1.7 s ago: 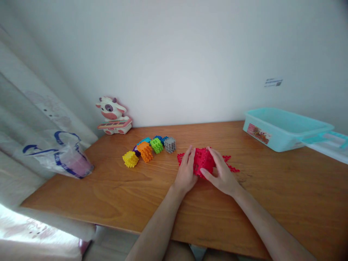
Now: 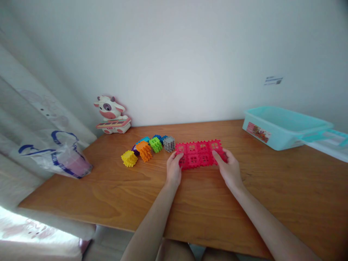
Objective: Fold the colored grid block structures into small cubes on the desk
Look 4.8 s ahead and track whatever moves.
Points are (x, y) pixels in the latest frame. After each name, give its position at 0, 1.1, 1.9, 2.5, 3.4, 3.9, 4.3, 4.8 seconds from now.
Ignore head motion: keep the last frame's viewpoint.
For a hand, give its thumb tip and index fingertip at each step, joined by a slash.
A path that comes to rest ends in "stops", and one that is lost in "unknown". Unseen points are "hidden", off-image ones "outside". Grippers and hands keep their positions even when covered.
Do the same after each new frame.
red square grid blocks: (200, 154) (197, 158) (197, 162) (200, 154) (198, 157) (227, 149) (228, 150) (200, 164)
left hand: (183, 152)/(182, 150) (182, 158)/(180, 153) (184, 159)/(180, 153) (186, 152)/(175, 146) (191, 156)/(189, 152) (180, 152)/(179, 149) (186, 150)/(185, 148) (187, 155)/(200, 165)
right hand: (214, 150)/(215, 148) (205, 160)/(209, 154) (210, 158)/(211, 152) (213, 150)/(215, 147) (205, 158)/(206, 154) (227, 146)/(228, 146) (227, 147)/(229, 144) (199, 165)/(205, 161)

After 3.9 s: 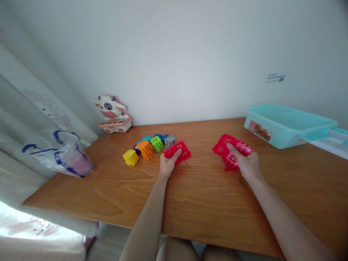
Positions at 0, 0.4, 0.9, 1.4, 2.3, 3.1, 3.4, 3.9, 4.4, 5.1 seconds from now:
red square grid blocks: (228, 148) (229, 149) (201, 163) (201, 162) (201, 164) (200, 164) (200, 163) (223, 156) (200, 166) (202, 168)
left hand: (181, 151)/(180, 148) (187, 149)/(186, 147) (188, 154)/(201, 164) (196, 158)/(194, 157) (199, 160)/(191, 161) (196, 157)/(189, 160) (195, 157)/(188, 160) (187, 151)/(185, 157) (192, 152)/(196, 157) (213, 177)/(209, 168)
right hand: (228, 145)/(229, 145) (228, 145)/(230, 143) (200, 164)/(206, 160) (200, 163)/(205, 160) (202, 164)/(206, 164) (202, 162)/(205, 164) (202, 164)/(205, 165) (221, 150)/(220, 159) (197, 168)/(196, 160) (206, 176)/(202, 154)

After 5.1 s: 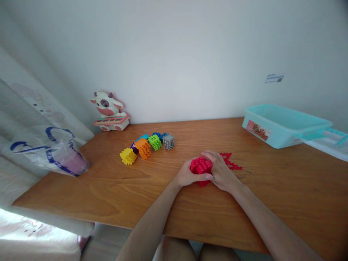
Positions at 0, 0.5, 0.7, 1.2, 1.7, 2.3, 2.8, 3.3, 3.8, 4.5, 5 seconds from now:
red square grid blocks: (201, 167) (190, 160) (193, 162) (201, 163) (200, 165) (197, 165) (195, 165) (195, 166) (196, 167) (205, 160) (201, 169)
left hand: (212, 176)/(208, 167) (193, 153)/(193, 155) (198, 156)/(194, 157) (207, 168)/(199, 153) (212, 179)/(206, 156) (208, 171)/(204, 157) (200, 158)/(197, 151) (197, 155)/(197, 154) (191, 151)/(193, 153) (195, 156)/(196, 154) (201, 166)/(203, 164)
right hand: (205, 175)/(201, 153) (196, 168)/(195, 153) (192, 175)/(192, 154) (195, 173)/(192, 160) (192, 175)/(190, 167) (191, 179)/(190, 162) (186, 174)/(191, 177) (187, 173)/(193, 178) (190, 177)/(193, 178) (201, 166)/(205, 152) (197, 180)/(198, 160)

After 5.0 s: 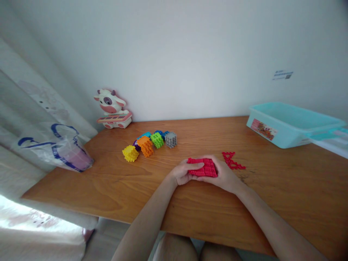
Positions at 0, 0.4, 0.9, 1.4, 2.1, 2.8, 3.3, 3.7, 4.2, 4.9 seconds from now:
red square grid blocks: (203, 167) (204, 168) (205, 169) (205, 170) (192, 164) (182, 168) (180, 169) (178, 168) (183, 167) (165, 152)
left hand: (204, 165)/(206, 163) (204, 166)/(206, 164) (194, 149)/(203, 163) (194, 154)/(199, 164) (184, 152)/(188, 161) (182, 180)/(182, 163) (182, 178)/(181, 166) (183, 179)/(180, 162) (184, 181)/(178, 161) (168, 161)/(163, 154)
right hand: (199, 178)/(200, 158) (199, 178)/(199, 159) (200, 176)/(202, 159) (200, 177)/(199, 161) (192, 171)/(190, 161) (188, 176)/(184, 164) (181, 178)/(176, 165) (180, 179)/(170, 162) (189, 154)/(190, 141) (195, 172)/(197, 161)

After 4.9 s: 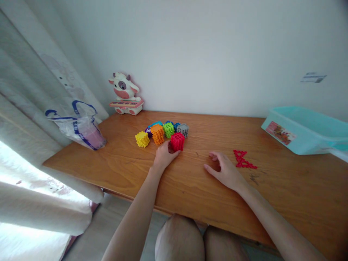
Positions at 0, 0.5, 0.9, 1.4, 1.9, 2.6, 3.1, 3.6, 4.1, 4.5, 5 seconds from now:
red triangular grid pieces: (243, 160) (245, 160) (225, 155) (213, 150) (218, 148) (212, 147) stops
left hand: (180, 151)/(174, 144) (175, 146)/(168, 138) (188, 153)/(184, 155) (214, 156)/(214, 148) (213, 155)/(213, 151) (212, 153)/(211, 149) (210, 152)/(211, 147) (211, 152)/(211, 145) (211, 150)/(212, 148) stops
right hand: (207, 165)/(209, 155) (237, 167)/(238, 149) (218, 158)/(216, 147) (215, 147)/(208, 142) (219, 147)/(219, 142) (214, 149)/(211, 146) (215, 152)/(212, 147) (216, 151)/(212, 149) (216, 149)/(215, 145) (215, 150)/(213, 149) (217, 150)/(212, 148)

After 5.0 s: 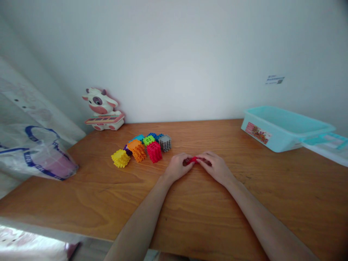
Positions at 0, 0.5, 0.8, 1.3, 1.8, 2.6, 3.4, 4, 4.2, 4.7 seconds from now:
left hand: (193, 163)/(195, 160) (194, 164)/(195, 161) (195, 165)/(195, 163) (200, 167)/(197, 156) (199, 171)/(198, 157) (195, 165)/(197, 154) (195, 163)/(195, 152) (198, 168)/(196, 156) (196, 162)/(197, 157) (188, 154)/(191, 154)
right hand: (199, 160)/(194, 158) (198, 159)/(194, 158) (198, 159)/(195, 158) (199, 159)/(194, 158) (200, 157)/(196, 156) (197, 158)/(196, 156) (197, 160)/(193, 156) (197, 162)/(193, 161) (197, 161)/(196, 149) (194, 165)/(192, 153)

